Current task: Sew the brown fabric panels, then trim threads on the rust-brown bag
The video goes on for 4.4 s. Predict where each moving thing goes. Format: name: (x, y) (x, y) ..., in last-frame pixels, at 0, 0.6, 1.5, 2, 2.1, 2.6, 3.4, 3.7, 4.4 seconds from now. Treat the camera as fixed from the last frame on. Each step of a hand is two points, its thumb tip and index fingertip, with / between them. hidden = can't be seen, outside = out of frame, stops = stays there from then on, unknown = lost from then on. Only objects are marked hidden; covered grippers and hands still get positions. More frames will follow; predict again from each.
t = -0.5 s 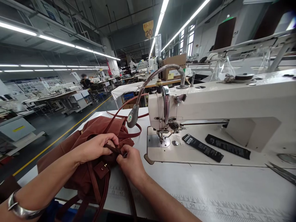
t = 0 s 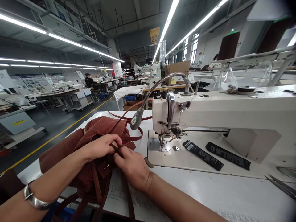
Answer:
rust-brown fabric bag with straps: (90, 150) (88, 149) (80, 150) stops
left hand: (116, 153)/(121, 146) (114, 153)/(122, 145) (94, 167)/(99, 166) (99, 165)/(103, 163) (99, 164)/(104, 162) (100, 166)/(105, 160) (101, 165)/(106, 160) (103, 164)/(109, 160) (107, 163)/(108, 165)
right hand: (116, 162)/(113, 158) (116, 163)/(117, 163) (109, 162)/(100, 161) (108, 163)/(101, 166) (116, 157)/(108, 158) (116, 162)/(108, 158) (117, 163)/(107, 164) (112, 160)/(112, 159) (121, 160)/(119, 157)

